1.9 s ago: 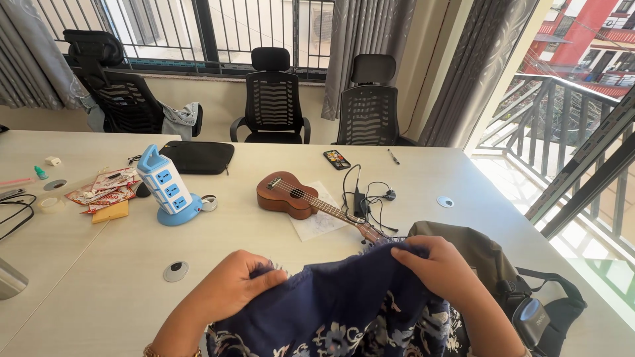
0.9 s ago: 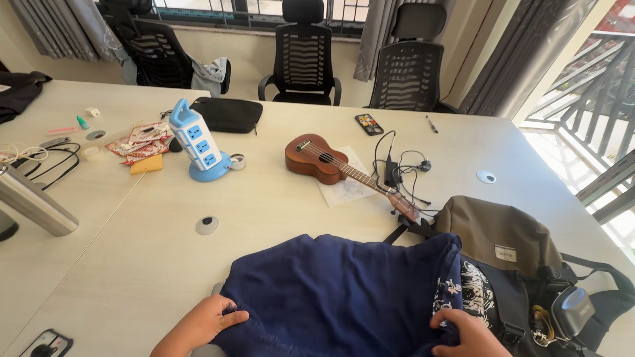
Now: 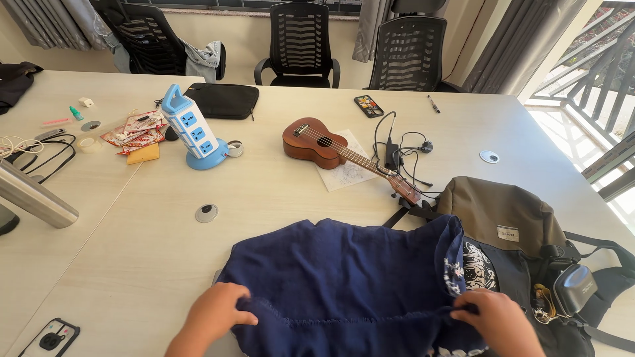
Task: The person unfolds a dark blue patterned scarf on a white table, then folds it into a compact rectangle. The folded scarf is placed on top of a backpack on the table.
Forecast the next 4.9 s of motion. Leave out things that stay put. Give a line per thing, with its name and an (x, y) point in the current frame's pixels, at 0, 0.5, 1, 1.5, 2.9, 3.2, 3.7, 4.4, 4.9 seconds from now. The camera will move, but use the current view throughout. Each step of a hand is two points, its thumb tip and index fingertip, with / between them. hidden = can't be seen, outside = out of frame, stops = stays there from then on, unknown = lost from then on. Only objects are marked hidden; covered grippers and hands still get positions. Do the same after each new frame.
dark blue embroidered scarf: (342, 286) (340, 289) (347, 280) (343, 276) (354, 268) (370, 269) (363, 234) (346, 232) (340, 217)
left hand: (252, 323)/(245, 298) (180, 318)/(192, 317) (299, 310)/(306, 312) (332, 309)/(332, 312) (351, 308)/(332, 273) (342, 304)/(331, 294) (278, 176)/(260, 159) (259, 197)/(279, 150) (262, 160)/(265, 134)
right hand: (450, 314)/(457, 302) (522, 353)/(506, 338) (395, 317)/(386, 313) (359, 320)/(345, 301) (393, 216)/(388, 202) (429, 198)/(426, 186) (486, 172)/(487, 168) (442, 191)/(444, 190) (436, 166)/(429, 151)

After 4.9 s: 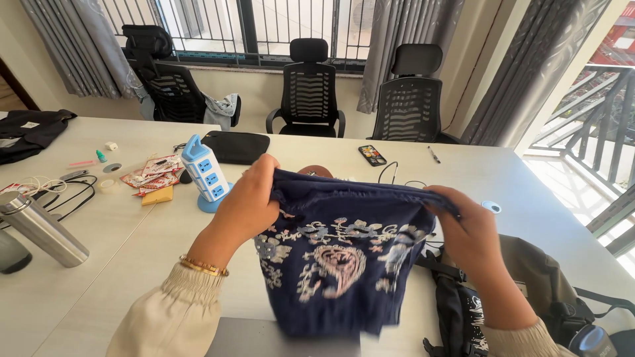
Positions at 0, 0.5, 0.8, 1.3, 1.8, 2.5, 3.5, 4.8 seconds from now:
dark blue embroidered scarf: (342, 253) (325, 329) (326, 339) (328, 344) (330, 337) (326, 341) (327, 336) (320, 336)
left hand: (270, 196)/(273, 172) outside outside (283, 318)/(281, 291) outside/(287, 332) outside/(283, 330) (278, 318)/(271, 294) outside/(288, 343)
right hand: (433, 205)/(427, 191) (417, 352)/(399, 336) outside (360, 322)/(363, 294) outside/(367, 333) outside/(378, 328) (372, 329)/(384, 308) outside/(353, 343)

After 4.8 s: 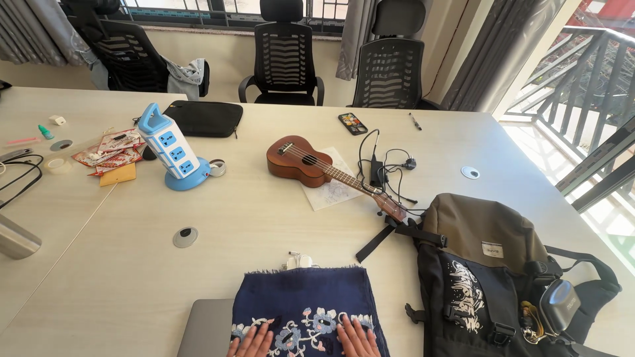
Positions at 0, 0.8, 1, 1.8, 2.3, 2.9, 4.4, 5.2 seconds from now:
dark blue embroidered scarf: (306, 314) (303, 308) (305, 308) (307, 316) (318, 328) (311, 338) outside outside
right hand: (338, 337)/(338, 319) (328, 328)/(327, 308) (339, 329)/(338, 308) (373, 353)/(362, 329) (405, 288)/(401, 284) (373, 294)/(375, 290) outside/(325, 344) outside/(367, 325)

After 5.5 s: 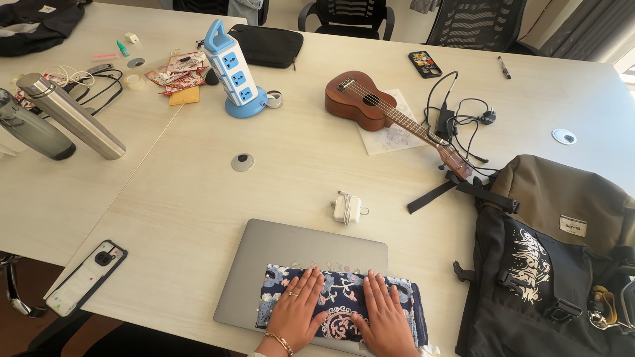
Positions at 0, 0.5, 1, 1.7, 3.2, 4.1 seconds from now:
dark blue embroidered scarf: (340, 302) (336, 303) (339, 305) (344, 310) (333, 280) (351, 264)
left hand: (328, 314)/(320, 276) (297, 304)/(285, 267) (323, 320)/(319, 280) (301, 287)/(294, 255) (335, 245)/(345, 264) (364, 272)/(324, 236)
right hand: (352, 314)/(369, 279) (377, 312)/(390, 276) (342, 318)/(348, 281) (385, 312)/(397, 274) (335, 309)/(340, 238) (383, 235)/(355, 246)

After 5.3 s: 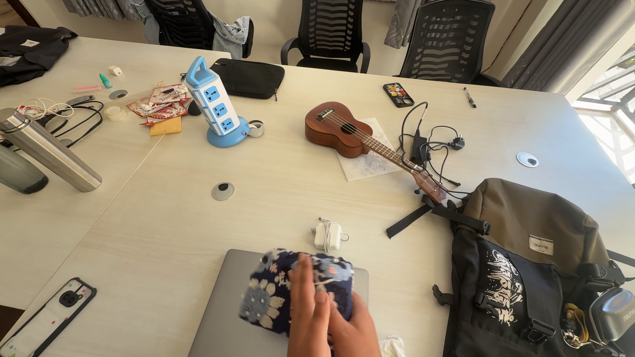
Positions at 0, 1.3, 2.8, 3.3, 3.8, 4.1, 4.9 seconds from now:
dark blue embroidered scarf: (298, 293) (329, 301) (362, 313) (372, 322) (360, 322) (369, 319) (461, 350)
left hand: (319, 288)/(305, 259) (335, 288)/(312, 269) (333, 273)/(326, 270) (329, 287)/(355, 279) (333, 289)/(353, 278) (346, 272)/(367, 276) (419, 311)/(437, 298)
right hand: (326, 292)/(327, 292) (348, 280)/(348, 282) (394, 304)/(371, 297) (400, 273)/(368, 284) (396, 287)/(389, 283) (406, 302)/(375, 299) (502, 348)/(464, 336)

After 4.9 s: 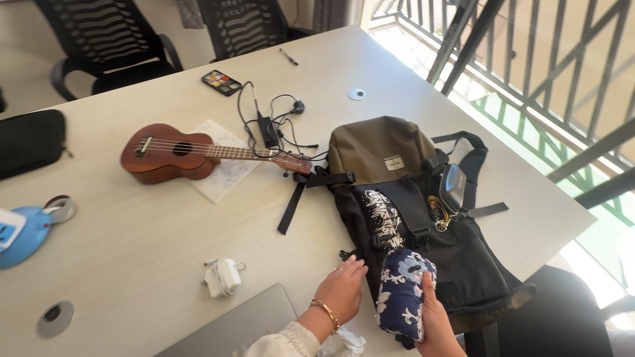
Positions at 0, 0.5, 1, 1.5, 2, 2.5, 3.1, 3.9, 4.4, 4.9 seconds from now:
dark blue embroidered scarf: (403, 296) (449, 313) (459, 305) (492, 295) (469, 313) (394, 268) (388, 268) (369, 287) (394, 288) (396, 299)
black and olive backpack: (417, 218) (410, 210) (395, 218) (412, 214) (422, 217) (422, 217) (422, 217) (414, 212) (414, 198) (421, 213)
crumpled white tissue: (345, 342) hidden hidden hidden hidden (358, 245) (289, 232) hidden hidden hidden
left hand: (360, 288)/(367, 266) (392, 301)/(391, 296) (339, 293)/(342, 287) (402, 293)/(401, 287) (383, 342)/(380, 342) (354, 255)/(354, 248) (324, 234)/(329, 228) (371, 244)/(361, 238) (390, 238)/(379, 237) (394, 266)/(393, 259)
right hand: (427, 274)/(399, 280) (483, 300)/(451, 296) (496, 287)/(459, 276) (531, 288)/(494, 278) (494, 296)/(463, 293) (416, 248)/(390, 255) (403, 246)/(387, 259) (381, 272)/(371, 273) (407, 266)/(403, 269) (396, 267)/(387, 270)

